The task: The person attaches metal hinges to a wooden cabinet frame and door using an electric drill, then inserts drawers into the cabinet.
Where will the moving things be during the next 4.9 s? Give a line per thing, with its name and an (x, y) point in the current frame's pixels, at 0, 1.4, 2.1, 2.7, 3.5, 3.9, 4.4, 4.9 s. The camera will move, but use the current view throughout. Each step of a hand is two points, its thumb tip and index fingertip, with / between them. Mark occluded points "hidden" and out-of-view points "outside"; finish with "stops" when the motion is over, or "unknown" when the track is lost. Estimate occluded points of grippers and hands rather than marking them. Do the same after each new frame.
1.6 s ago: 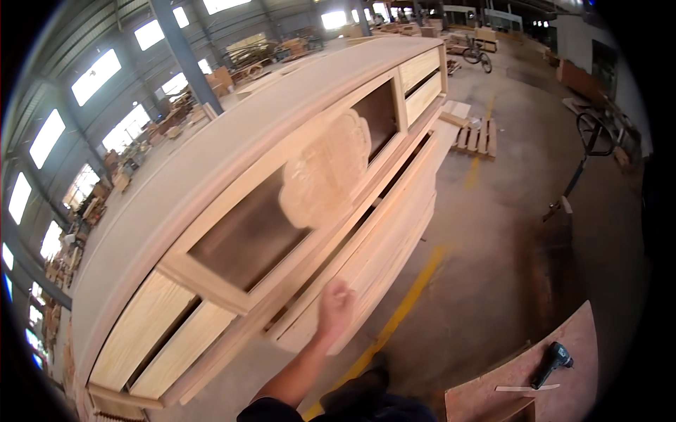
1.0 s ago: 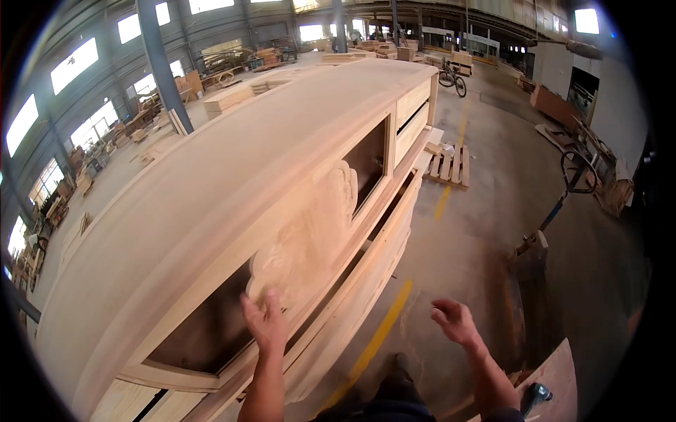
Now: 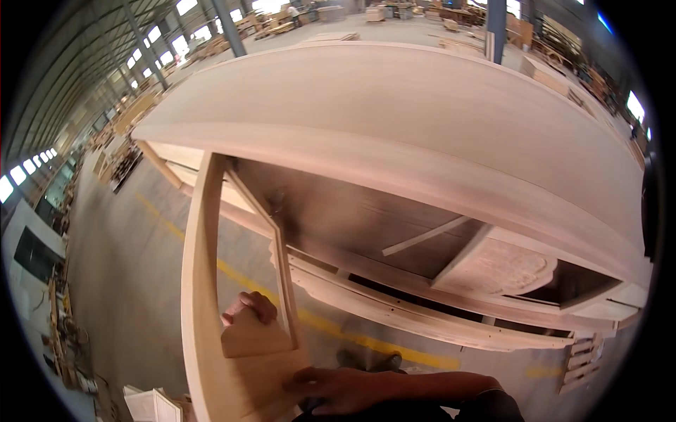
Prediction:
wooden cabinet door frame with carved panel: (245, 306) (192, 268) (192, 268) (192, 268) (199, 253) stops
teal cordless drill: hidden outside outside (257, 295) (298, 179) (297, 180) (301, 181) (324, 188)
left hand: (219, 314)/(258, 311) outside outside (225, 366)/(213, 350) (208, 172)/(205, 161) (210, 171)/(209, 157) (210, 171)/(208, 160) (208, 173)/(206, 163)
right hand: (316, 411)/(287, 385) (272, 375)/(260, 366) outside (285, 316)/(267, 300) (290, 169)/(289, 169) (289, 165)/(291, 163) (292, 165)/(293, 165) (318, 183)/(317, 179)

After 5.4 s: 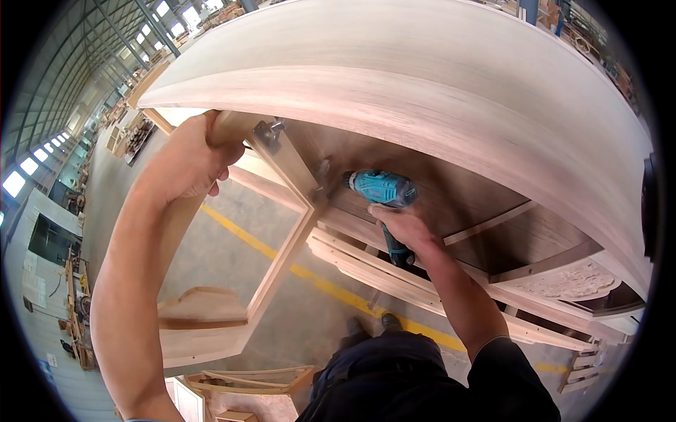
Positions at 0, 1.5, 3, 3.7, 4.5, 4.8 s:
wooden cabinet door frame with carved panel: (227, 243) (231, 247) (231, 254) (233, 301) (232, 387) (252, 412)
teal cordless drill: (387, 198) (383, 197) (407, 197) (439, 204) (435, 194) (435, 194)
metal hinge: (269, 133) (269, 133) (269, 133) (239, 178) (189, 342) (195, 375)
metal hinge: (320, 177) (320, 177) hidden (320, 215) (271, 298) (255, 314)
left hand: (242, 148)/(237, 137) (241, 145)/(234, 140) (242, 142)/(238, 137) (199, 238)/(198, 229) (195, 394)/(182, 378) outside/(198, 407)
right hand: (374, 208)/(380, 201) (369, 201)/(369, 198) (397, 197)/(396, 195) (444, 207)/(445, 203) (358, 183)/(358, 183) (367, 182)/(366, 183)

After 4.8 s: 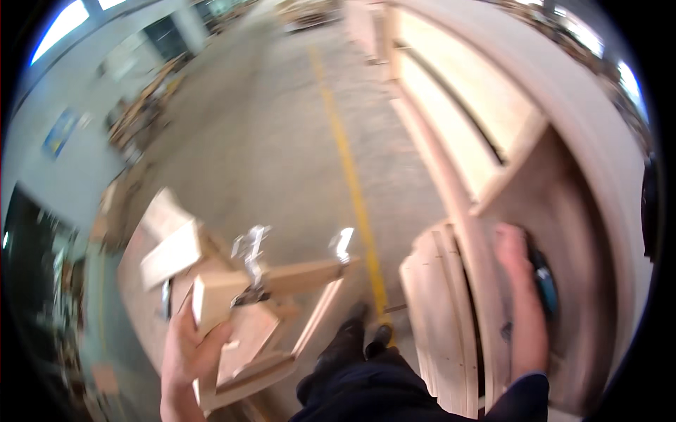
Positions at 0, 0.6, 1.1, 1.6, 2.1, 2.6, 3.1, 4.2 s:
wooden cabinet door frame with carved panel: (264, 332) (167, 361) (167, 392) (195, 408) (221, 390) (226, 366) (217, 353) (204, 368)
teal cordless drill: (543, 287) (543, 287) (543, 287) (543, 287) (543, 287) (543, 287) (543, 287) (450, 264)
metal hinge: (251, 264) (106, 320) (127, 402) outside outside (201, 405) hidden (189, 402)
metal hinge: (342, 249) (164, 267) (133, 356) (161, 392) (179, 386) (179, 368) hidden (169, 367)
small open wooden box: (207, 305) (207, 305) (207, 310) (198, 290) (198, 290) (191, 292) stops
thin wooden strip: hidden (214, 350) (214, 350) (216, 349) (211, 318) (211, 318) (211, 318) hidden
left hand: (226, 326)/(219, 292) (118, 360)/(119, 357) (136, 418)/(141, 416) outside outside (215, 410)/(229, 410) (227, 391)/(232, 379) (240, 392)/(242, 391)
right hand: (505, 234)/(504, 233) (373, 283)/(373, 279) (228, 326)/(237, 336) (231, 348)/(234, 341) (200, 309)/(207, 306) (205, 297)/(203, 296) (381, 323)/(383, 322) (423, 308)/(445, 276)

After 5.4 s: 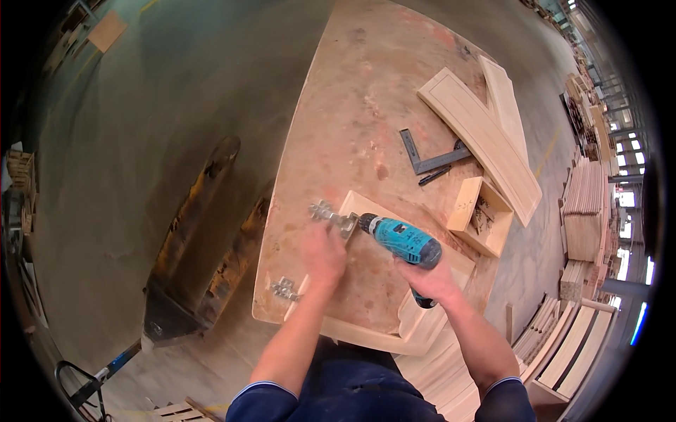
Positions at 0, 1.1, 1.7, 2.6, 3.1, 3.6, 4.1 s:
teal cordless drill: (408, 249) (395, 234) (403, 248) (390, 266) (387, 262) (385, 254) (390, 259)
left hand: (336, 229)/(327, 223) (354, 230)/(351, 215) (354, 221)/(353, 217) (320, 220)/(324, 215) (322, 223)/(328, 219) (345, 239)/(341, 231) (350, 233)/(338, 231)
right hand: (396, 263)/(399, 239) (397, 247)/(392, 234) (402, 261)/(403, 245) (387, 274)/(389, 267) (388, 272)/(388, 265) (387, 266)/(383, 250) (372, 263)/(364, 243)

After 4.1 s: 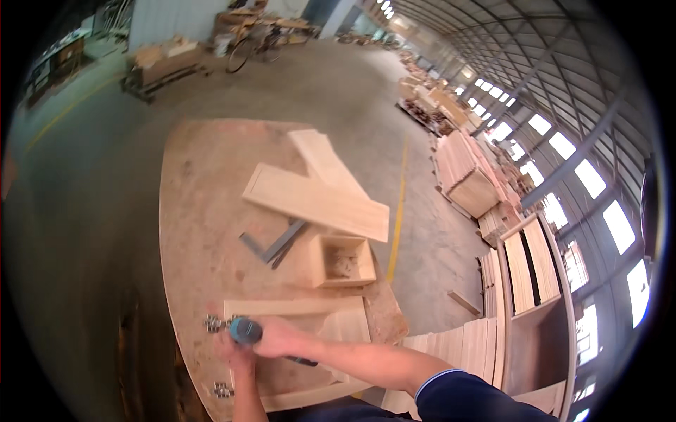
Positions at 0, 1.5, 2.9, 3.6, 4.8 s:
teal cordless drill: (251, 333) (264, 406) (241, 406) (242, 414) (254, 421)
left hand: (244, 331)/(234, 334) (249, 389)/(244, 387) (248, 385)/(247, 383) (244, 386)/(244, 385) (241, 395)/(237, 394)
right hand: (257, 343)/(246, 333) (292, 397)/(274, 382) (276, 401)/(258, 385) (275, 404)/(256, 387) (289, 411)/(268, 395)

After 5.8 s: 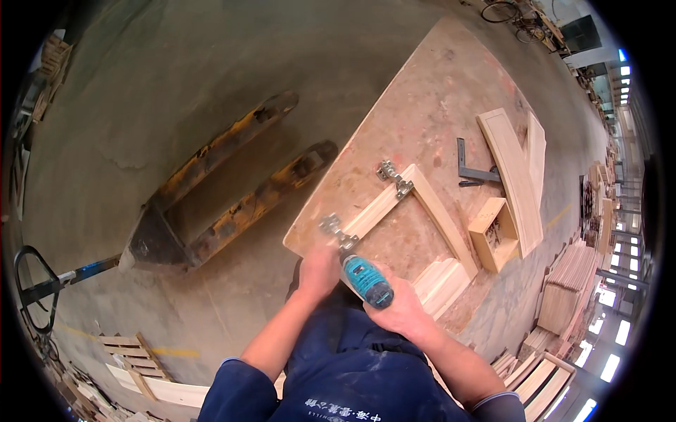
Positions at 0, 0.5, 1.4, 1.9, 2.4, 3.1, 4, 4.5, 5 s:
teal cordless drill: (367, 282) (372, 280) (396, 266) (401, 265) (401, 265) (401, 265) (401, 265) hidden hidden
metal hinge: (338, 232) (338, 232) (338, 232) (338, 232) (314, 231) (450, 180) hidden hidden hidden
metal hinge: (394, 178) (394, 178) (394, 178) (389, 175) (411, 183) (436, 191) hidden hidden hidden
left hand: (336, 255)/(335, 252) (337, 254)/(338, 252) (350, 211)/(343, 206) (314, 220)/(307, 234) (290, 245)/(290, 251) (326, 223)/(325, 231) (496, 189)/(485, 199) (394, 261)/(398, 245) (463, 318)/(472, 294)
right hand: (371, 295)/(371, 264) (377, 295)/(371, 263) (403, 280)/(404, 251) (388, 203)/(397, 182) (322, 241)/(323, 237) (443, 187)/(447, 185) (393, 352)/(394, 347) (385, 378)/(385, 375) outside

